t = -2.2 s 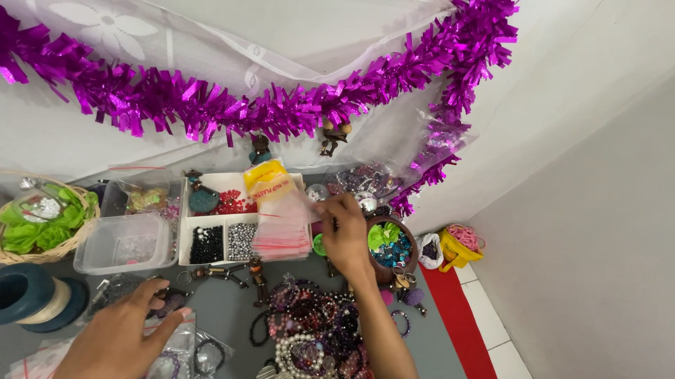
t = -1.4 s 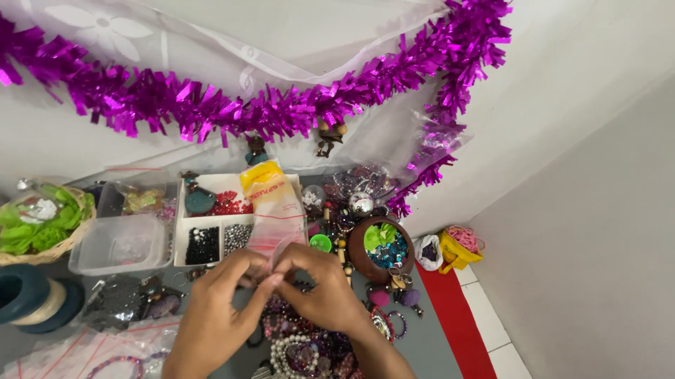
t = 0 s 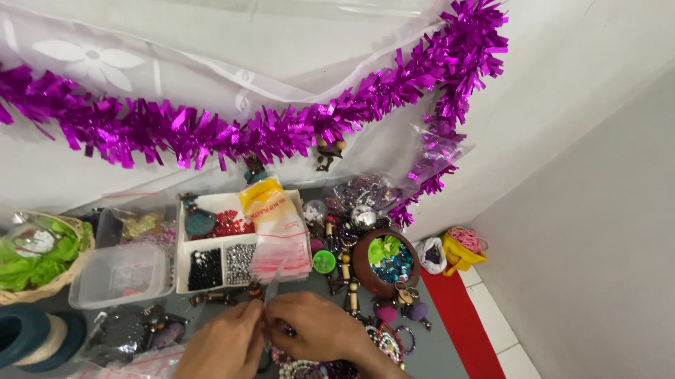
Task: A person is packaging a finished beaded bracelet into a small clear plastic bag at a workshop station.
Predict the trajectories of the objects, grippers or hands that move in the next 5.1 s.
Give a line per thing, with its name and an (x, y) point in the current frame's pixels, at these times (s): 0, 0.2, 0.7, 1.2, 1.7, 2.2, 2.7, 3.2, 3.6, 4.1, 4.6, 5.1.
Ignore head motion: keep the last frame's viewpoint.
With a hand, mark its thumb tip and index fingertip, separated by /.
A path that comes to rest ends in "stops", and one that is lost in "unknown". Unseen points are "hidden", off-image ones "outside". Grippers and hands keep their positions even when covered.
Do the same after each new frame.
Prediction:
small clear zip bag: (273, 286) (276, 286) (277, 285) (279, 287) (275, 294) (283, 282) (294, 283) (285, 282) (283, 303) (274, 297) (270, 301) (271, 302)
left hand: (262, 334)/(259, 318) (269, 333)/(265, 316) (270, 332)/(264, 320) (271, 334)/(265, 323) (277, 322)/(261, 330) (300, 321)/(290, 325) (250, 308)/(256, 301) (282, 322)/(234, 251) (299, 316)/(290, 270) (281, 313)/(264, 262) (286, 318)/(268, 264) (290, 319)/(268, 266)
right hand: (274, 333)/(280, 331) (279, 329)/(285, 328) (277, 328)/(285, 328) (287, 331)/(292, 330) (301, 298)/(314, 299) (291, 295)/(286, 279) (323, 293)/(313, 263) (311, 291)/(305, 269) (290, 311)/(285, 291) (304, 312)/(292, 292) (291, 320)/(281, 313) (292, 319)/(285, 313)

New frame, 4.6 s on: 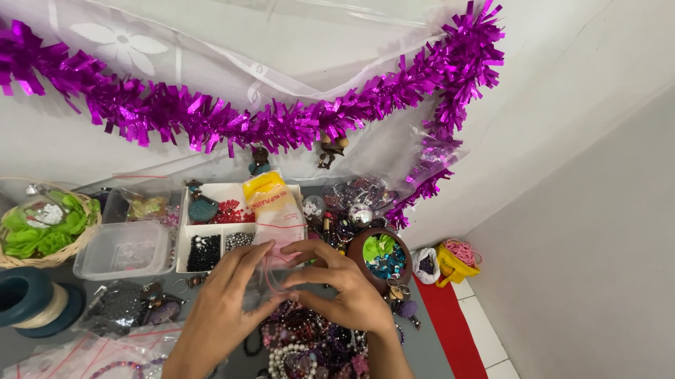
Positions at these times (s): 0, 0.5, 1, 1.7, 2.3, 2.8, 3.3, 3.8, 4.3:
small clear zip bag: (270, 276) (271, 276) (269, 276) (268, 274) (250, 270) (242, 263) stops
left hand: (283, 296)/(270, 243) (287, 296)/(271, 243) (283, 295)/(269, 243) (277, 293)/(267, 243) (270, 288)/(253, 234) (257, 279)/(241, 227) stops
right hand: (289, 294)/(281, 284) (290, 292)/(284, 286) (291, 295)/(279, 288) (288, 296)/(277, 287) (308, 291)/(299, 263) (315, 364)/(291, 311) (314, 342)/(300, 313) (321, 355)/(307, 326) (343, 367)/(328, 326)

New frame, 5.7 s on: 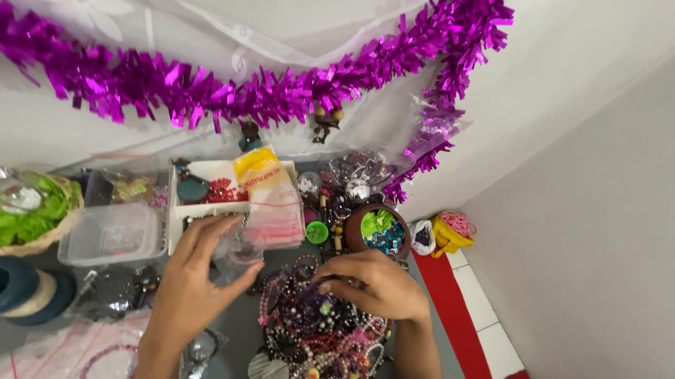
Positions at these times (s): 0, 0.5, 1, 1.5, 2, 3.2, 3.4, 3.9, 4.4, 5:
small clear zip bag: (238, 252) (260, 261) (262, 262) (262, 265) (263, 268) (269, 260) (271, 245) (265, 249) (237, 269) (272, 263)
black beaded bracelet with green flower: (328, 294) (330, 263) (294, 247) (286, 262) (269, 268) (265, 262) (264, 248) (266, 251) (341, 209) (271, 238)
left hand: (258, 270)/(240, 215) (280, 281)/(264, 225) (283, 284)/(270, 229) (281, 285)/(271, 232) (288, 280)/(272, 232) (258, 260)/(256, 239) (243, 251)/(227, 221) (245, 250)/(239, 232) (212, 259)/(230, 246) (266, 249)/(263, 237)
right hand: (323, 287)/(310, 282) (338, 257)/(325, 243) (328, 241)/(316, 230) (314, 256)/(298, 234) (279, 288)/(273, 263) (293, 258)/(283, 237) (323, 228)/(312, 247) (296, 238)/(291, 228) (349, 208)/(346, 199) (293, 260)/(293, 251)

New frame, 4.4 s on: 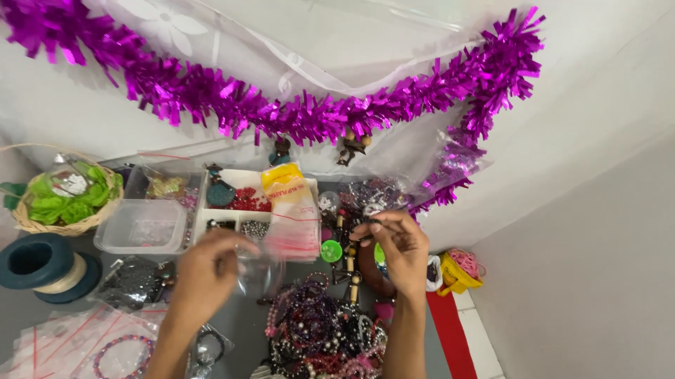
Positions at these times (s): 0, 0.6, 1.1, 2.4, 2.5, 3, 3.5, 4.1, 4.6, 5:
small clear zip bag: (258, 273) (291, 271) (288, 272) (286, 271) (284, 271) (263, 259) (262, 266) (269, 272) stops
black beaded bracelet with green flower: (366, 226) (296, 247) (308, 247) (306, 243) (307, 243) (297, 247) (293, 254) (299, 254) (303, 253) (305, 251)
left hand: (236, 260)/(255, 249) (288, 257)/(287, 245) (313, 259)/(305, 237) (298, 266)/(293, 249) (296, 260)/(297, 250) (285, 258)/(280, 241) (288, 254)/(291, 244) (301, 266)/(292, 254) (294, 270)/(294, 258) (300, 271)/(294, 251)
right hand: (373, 227)/(372, 218) (316, 269)/(317, 261) (317, 237)/(315, 249) (318, 243)/(312, 238) (319, 244)/(313, 240) (309, 249)/(309, 235) (312, 253)/(314, 237) (312, 247)/(310, 230) (316, 246)/(310, 235) (319, 245)/(315, 235)

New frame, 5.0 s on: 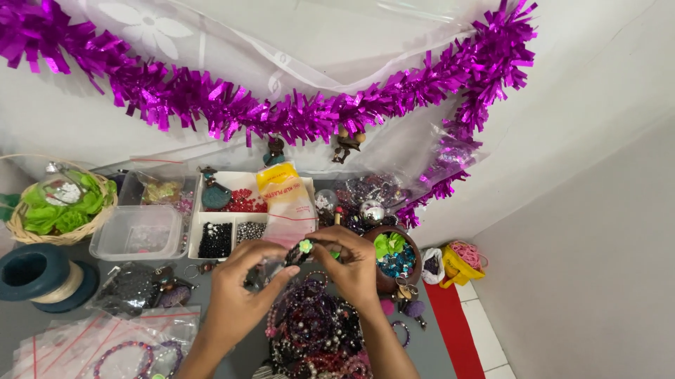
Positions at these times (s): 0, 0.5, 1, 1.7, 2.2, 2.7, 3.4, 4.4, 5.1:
small clear zip bag: (262, 274) (266, 247) (269, 245) (275, 246) (276, 247) (284, 236) (274, 236) (280, 240) (283, 242)
black beaded bracelet with green flower: (299, 253) (327, 241) (311, 240) (299, 246) (296, 253) (309, 236) (285, 242) (270, 243) (260, 244)
left hand: (295, 273)/(288, 253) (241, 244)/(231, 229) (243, 244)/(232, 230) (246, 244)/(229, 230) (250, 247)/(223, 228) (212, 272)/(265, 223) (293, 264)/(276, 228) (281, 260)/(290, 276) (289, 270)/(288, 289)
right hand: (313, 246)/(309, 236) (339, 234)/(341, 225) (321, 240)/(325, 233) (312, 245)/(319, 241) (311, 252)/(316, 246) (325, 239)/(329, 232) (305, 248)/(304, 238) (315, 255)/(294, 247) (313, 251)/(289, 247)

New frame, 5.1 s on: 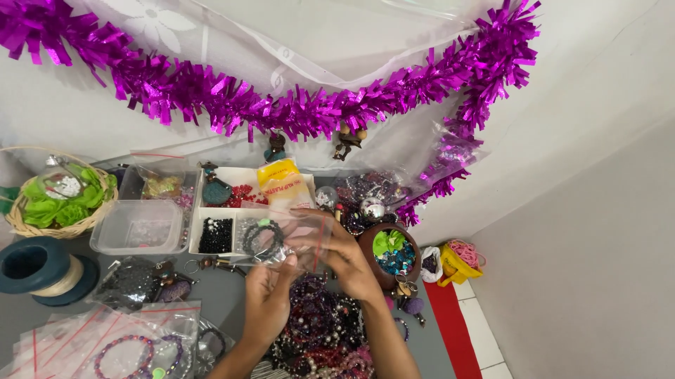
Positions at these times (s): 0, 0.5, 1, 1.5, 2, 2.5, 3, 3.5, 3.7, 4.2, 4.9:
small clear zip bag: (285, 237) (299, 233) (309, 230) (306, 226) (308, 226) (311, 233) (314, 236) (305, 231) (299, 228) stops
black beaded bracelet with green flower: (263, 239) (279, 240) (294, 234) (289, 238) (291, 238) (294, 242) (299, 245) (288, 240) (280, 237) stops
left hand: (291, 265)/(289, 285) (296, 256)/(304, 264) (302, 261)/(299, 235) (297, 258)/(294, 242) (290, 256)/(290, 238) (295, 257)/(294, 239) (298, 260)/(303, 258) (285, 256)/(284, 239) (277, 254)/(276, 236) (276, 253)/(276, 237) (272, 249)/(274, 232)
right hand: (316, 246)/(292, 242) (331, 234)/(318, 237) (350, 228)/(344, 222) (348, 221)/(358, 204) (347, 219)/(351, 202) (352, 218)/(352, 217) (359, 216)/(359, 218) (347, 222)/(348, 225) (342, 225)/(340, 222) stops

